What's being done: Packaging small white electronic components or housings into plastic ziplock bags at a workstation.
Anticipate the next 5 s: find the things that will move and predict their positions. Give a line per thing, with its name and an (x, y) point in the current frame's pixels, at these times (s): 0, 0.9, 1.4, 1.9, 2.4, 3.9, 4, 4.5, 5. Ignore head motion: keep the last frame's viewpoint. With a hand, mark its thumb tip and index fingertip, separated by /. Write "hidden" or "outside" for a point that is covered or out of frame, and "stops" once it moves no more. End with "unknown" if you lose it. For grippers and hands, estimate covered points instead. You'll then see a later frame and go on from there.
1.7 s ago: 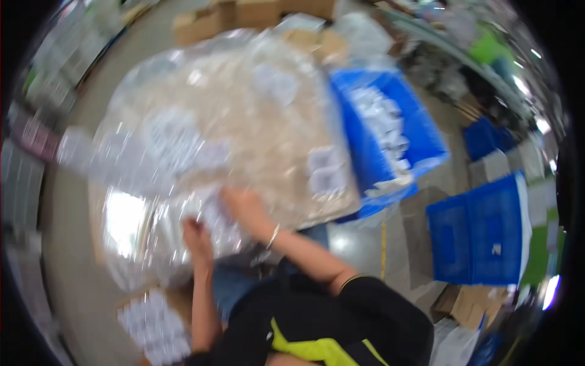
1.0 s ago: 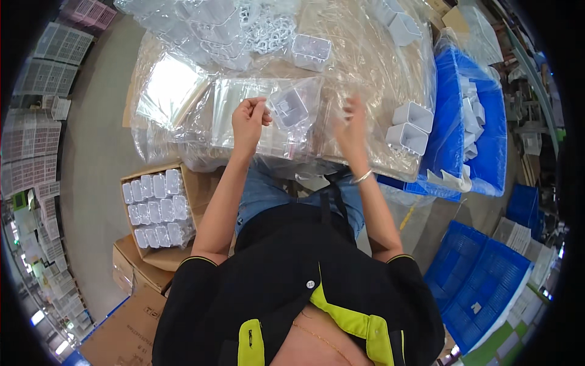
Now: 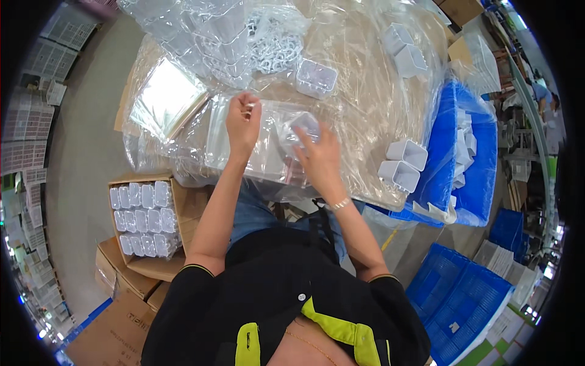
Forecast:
white plastic container in clear bag: (303, 130) (308, 55) (319, 65) stops
white plastic container: (398, 38) (398, 38) (398, 38) (401, 34) (383, 92) (374, 94) stops
white plastic container: (410, 60) (410, 60) (410, 60) (420, 61) (391, 110) (384, 125) stops
left hand: (263, 110)/(251, 95) (317, 88)/(295, 63) (317, 100)/(280, 72) (288, 163)/(278, 141) (290, 164)/(287, 147) (284, 141)/(277, 138) (284, 141)/(277, 137) (286, 150)/(285, 139) (280, 141)/(279, 138)
right hand: (297, 147)/(302, 124) (301, 82)/(294, 55) (366, 47)/(377, 30) (399, 49)/(397, 49) (376, 115)/(377, 114) (291, 169)/(294, 151) (291, 169)/(294, 151) (291, 172)/(294, 154) (301, 155)/(316, 142)

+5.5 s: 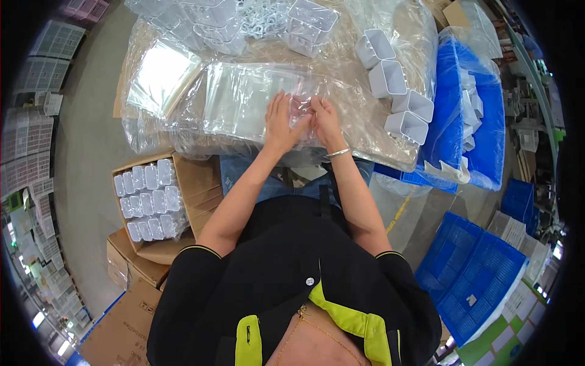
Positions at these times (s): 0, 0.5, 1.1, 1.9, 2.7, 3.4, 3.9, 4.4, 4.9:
white plastic container: (374, 48) (374, 48) (377, 44) (327, 109) (299, 119) (314, 105) (303, 94) (303, 97) (306, 90)
clear plastic bag with red strip: (261, 102) (262, 100) (260, 100) (258, 102) (266, 107) (295, 107) (295, 96) (302, 103) (303, 97)
left hand: (298, 109)/(289, 96) (281, 104)/(279, 97) (289, 112)/(292, 105) (306, 117)/(299, 96) (287, 109)/(285, 102) (277, 97)/(273, 89) (271, 91)/(270, 81) (300, 102)/(298, 92) (296, 90)/(297, 85)
right hand: (313, 98)/(307, 99) (319, 104)/(312, 109) (365, 55)/(373, 48) (331, 120)/(336, 123) (321, 111)/(325, 108) (333, 84)/(338, 83) (360, 64)/(358, 57) (309, 108)/(311, 96) (292, 115)/(302, 96)

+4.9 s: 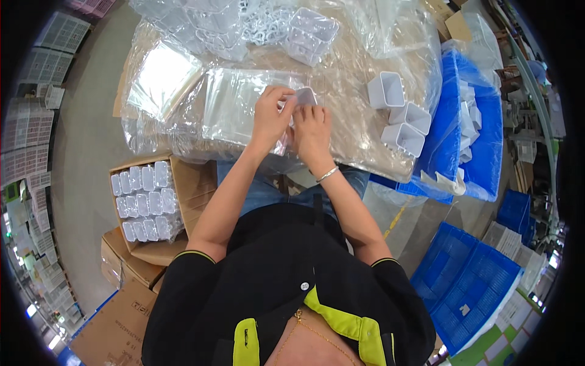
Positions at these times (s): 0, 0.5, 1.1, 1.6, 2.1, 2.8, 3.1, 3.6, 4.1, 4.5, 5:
white plastic container: (303, 101) (361, 24) (320, 3) (321, 6) (322, 12) stops
white plastic container: (386, 91) (386, 91) (386, 91) (386, 91) (386, 91) (386, 91) (375, 90) (361, 91) (314, 113) (291, 115) (301, 115)
clear plastic bag with red strip: (300, 107) (353, 25) (320, 5) (320, 8) (321, 13) stops
clear plastic bag with red strip: hidden (246, 103) (246, 103) (246, 103) (258, 109) (256, 107) (260, 108) (258, 109) (261, 110) (259, 112) (278, 114)
left hand: (293, 101)/(294, 95) (318, 58)/(277, 26) (325, 54)/(283, 18) (273, 89)/(251, 71) (307, 134)/(303, 125) (277, 116)/(275, 113) (287, 126)/(294, 119) (300, 131)/(301, 109) (303, 129)/(289, 104) (281, 121)/(279, 106) (275, 108)/(275, 100)
right hand: (288, 125)/(299, 106) (355, 45)/(362, 27) (328, 24)/(314, 5) (322, 27)/(319, 7) (308, 110)/(310, 111) (344, 105)/(354, 98) (375, 97)/(376, 91) (349, 107)/(352, 103) (318, 138)/(316, 132) (319, 116)/(325, 109) (314, 98)/(319, 100)

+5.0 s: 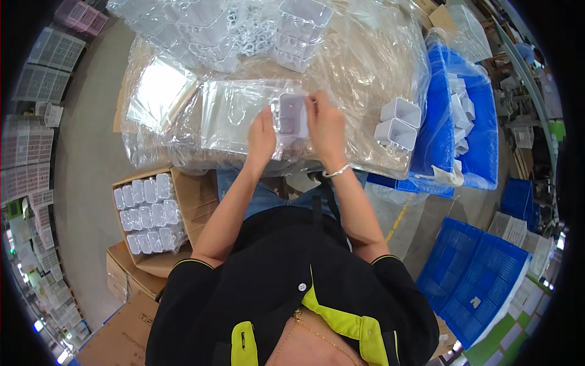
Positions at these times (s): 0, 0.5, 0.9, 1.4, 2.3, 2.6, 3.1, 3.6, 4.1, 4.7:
white plastic container: (292, 115) (300, 110) (300, 106) (300, 103) (312, 103) (311, 102) (294, 92) (300, 95) (301, 98) (313, 92)
clear plastic bag with red strip: (271, 117) (284, 115) (290, 112) (297, 115) (305, 110) (306, 109) (291, 96) (299, 99) (301, 101) (310, 94)
left hand: (269, 113)/(269, 106) (265, 109)/(257, 94) (267, 107)/(265, 105) (288, 109)/(286, 113) (299, 131)/(293, 125) (310, 137)/(309, 132) (294, 117)/(266, 82) (296, 109)/(288, 90) (299, 94)/(298, 90) (328, 39)/(290, 1)
right hand: (305, 100)/(310, 102) (312, 77)/(319, 78) (312, 76)/(320, 74) (303, 113)/(309, 110) (326, 117)/(329, 122) (317, 110)/(322, 119) (337, 110)/(343, 96) (314, 100)/(316, 90) (301, 116)/(300, 91) (311, 108)/(313, 88)

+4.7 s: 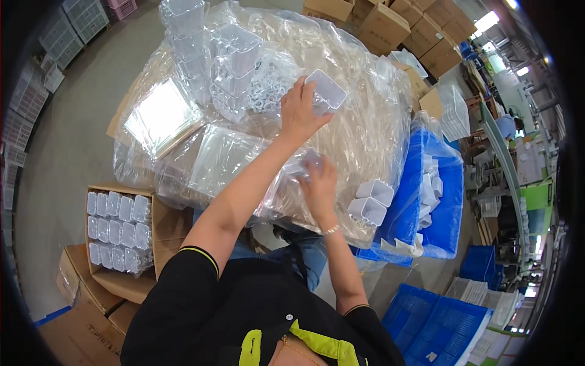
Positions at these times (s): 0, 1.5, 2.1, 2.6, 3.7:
white plastic container: (308, 165) (333, 89) (331, 76) stops
clear plastic bag with red strip: (305, 166) (333, 89) (331, 76) stops
tall stack of bagged white containers: (233, 71) (233, 71) (233, 71) (258, 92) outside
left hand: (333, 120)/(315, 77) (278, 177)/(269, 151) (204, 121)/(211, 128) (228, 103)/(248, 105) outside
right hand: (301, 177)/(308, 160) (332, 108)/(341, 71) (239, 54)/(256, 17) (248, 86)/(268, 48) unknown

